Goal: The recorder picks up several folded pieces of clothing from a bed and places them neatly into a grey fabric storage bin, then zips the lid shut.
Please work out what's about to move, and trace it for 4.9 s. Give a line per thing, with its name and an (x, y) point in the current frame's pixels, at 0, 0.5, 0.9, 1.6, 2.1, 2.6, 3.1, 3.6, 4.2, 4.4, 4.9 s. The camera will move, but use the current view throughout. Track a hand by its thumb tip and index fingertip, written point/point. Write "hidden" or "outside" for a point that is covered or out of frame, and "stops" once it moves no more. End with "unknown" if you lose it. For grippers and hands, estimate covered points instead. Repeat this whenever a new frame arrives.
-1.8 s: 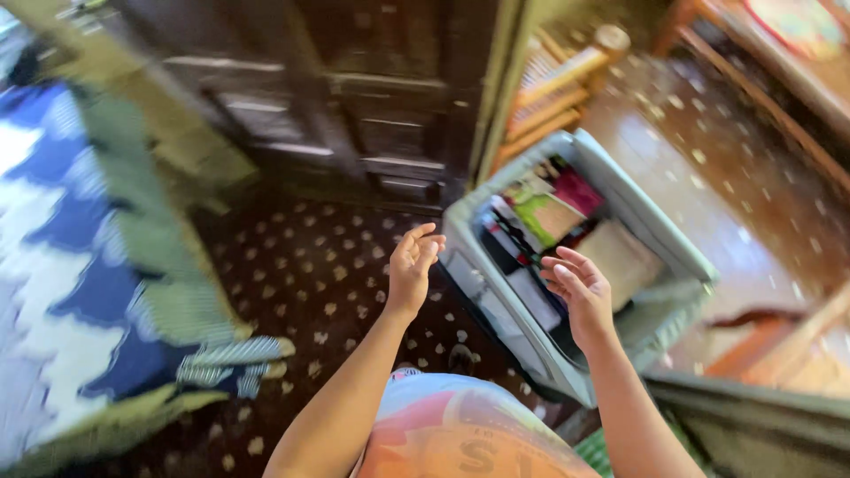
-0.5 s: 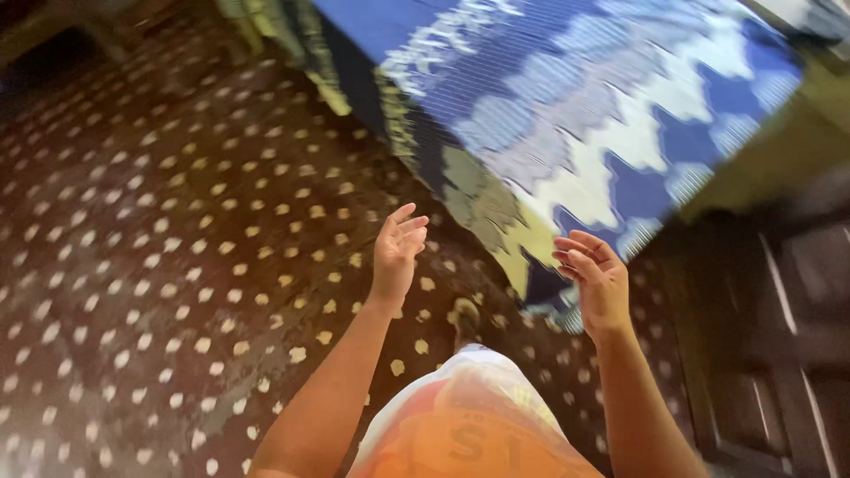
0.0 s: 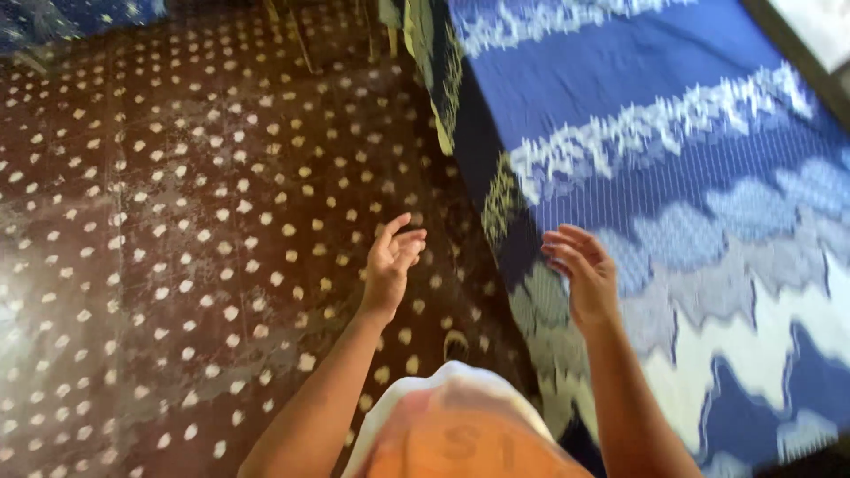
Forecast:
folded white textured garment: hidden hidden outside outside outside outside outside outside (490, 7) (476, 36) (438, 120)
left hand: (417, 242)/(410, 216) (377, 104)/(369, 93) outside outside outside outside outside outside outside outside (468, 28)/(466, 58)
right hand: (563, 247)/(561, 229) (500, 78)/(497, 70) outside outside outside outside outside outside outside outside (418, 44)/(431, 82)

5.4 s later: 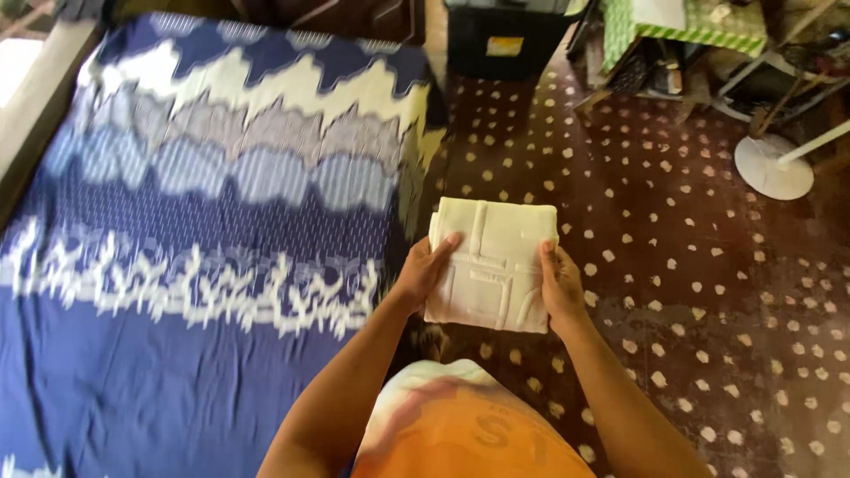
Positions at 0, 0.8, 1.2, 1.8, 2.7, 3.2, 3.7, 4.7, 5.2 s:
folded white textured garment: (491, 264) (575, 59) outside outside outside outside outside outside outside
left hand: (455, 236)/(459, 243) (556, 14)/(554, 37) outside outside outside outside outside outside outside
right hand: (548, 243)/(529, 249) (626, 20)/(607, 47) outside outside outside outside outside outside outside

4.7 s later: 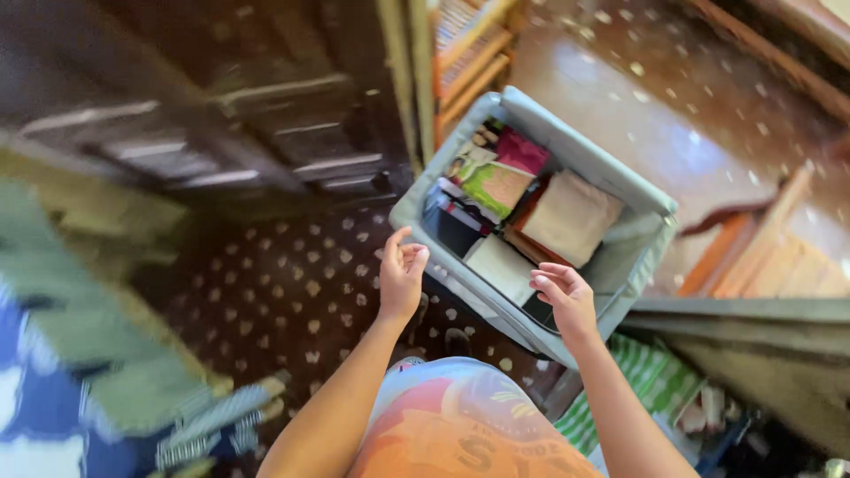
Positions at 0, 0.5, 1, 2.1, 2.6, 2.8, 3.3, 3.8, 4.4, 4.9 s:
left hand: (425, 251)/(412, 230) (312, 358)/(304, 342) outside outside outside outside outside outside outside outside
right hand: (541, 278)/(542, 267) (465, 286)/(462, 271) (249, 452)/(244, 431) outside outside outside outside outside outside outside

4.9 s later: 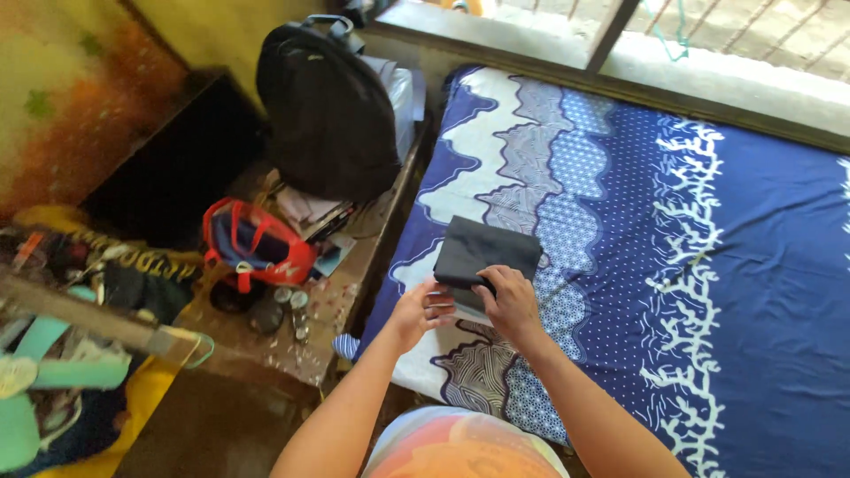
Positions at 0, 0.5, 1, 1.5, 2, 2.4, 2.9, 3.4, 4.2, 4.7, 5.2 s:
folded black garment: (487, 254) (489, 264) (577, 302) (702, 426) outside outside outside outside outside outside outside
left hand: (428, 281)/(443, 289) (458, 259)/(466, 242) (540, 284)/(561, 254) (707, 418)/(716, 371) outside outside outside outside outside outside outside
right hand: (477, 288)/(481, 276) (480, 294)/(489, 280) (663, 324)/(602, 298) outside/(757, 456) outside outside outside outside outside outside outside

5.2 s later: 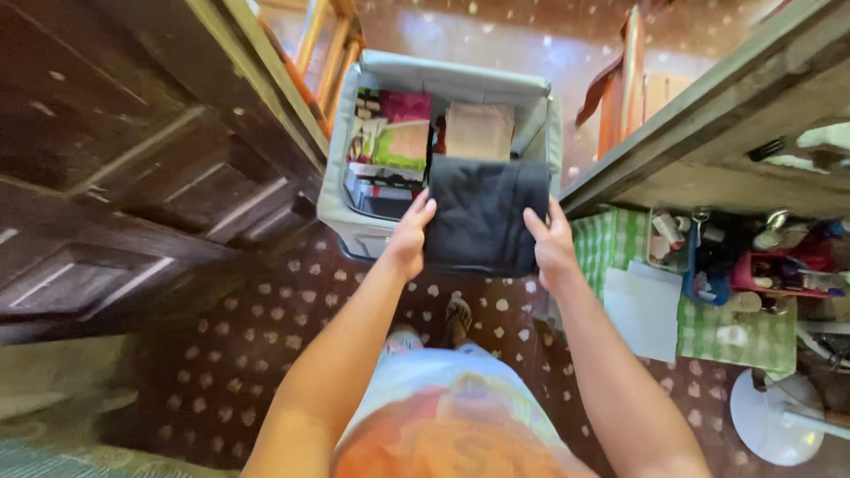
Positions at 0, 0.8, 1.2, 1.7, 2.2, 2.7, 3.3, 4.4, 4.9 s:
folded black garment: (486, 215) (453, 215) (449, 224) (455, 223) (439, 215) (439, 215) hidden hidden hidden
left hand: (433, 202)/(441, 185) (421, 212)/(420, 202) (418, 222)/(396, 209) (432, 221)/(426, 210) (392, 192)/(392, 183) (327, 321)/(327, 307) outside outside outside
right hand: (525, 213)/(527, 193) (472, 212)/(486, 207) (470, 226)/(490, 217) (470, 239)/(478, 226) (492, 196)/(491, 185) (433, 219)/(424, 208) outside/(277, 462) outside outside

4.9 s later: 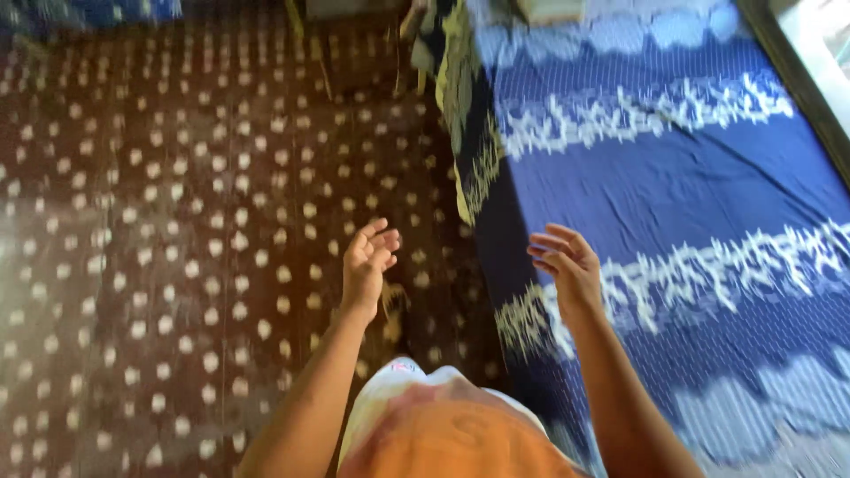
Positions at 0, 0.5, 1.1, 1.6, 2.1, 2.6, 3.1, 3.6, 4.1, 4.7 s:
folded light blue garment: hidden outside outside outside outside outside (563, 5) (534, 84) (471, 167) (424, 349)
left hand: (386, 246)/(385, 223) (387, 58)/(393, 44) outside outside outside outside outside (542, 18)/(548, 44) (493, 110)/(493, 141) (460, 308)/(452, 343)
right hand: (548, 254)/(547, 228) (524, 96)/(527, 81) outside outside outside outside outside (533, 66)/(537, 79) (448, 136)/(471, 141) (393, 342)/(390, 375)

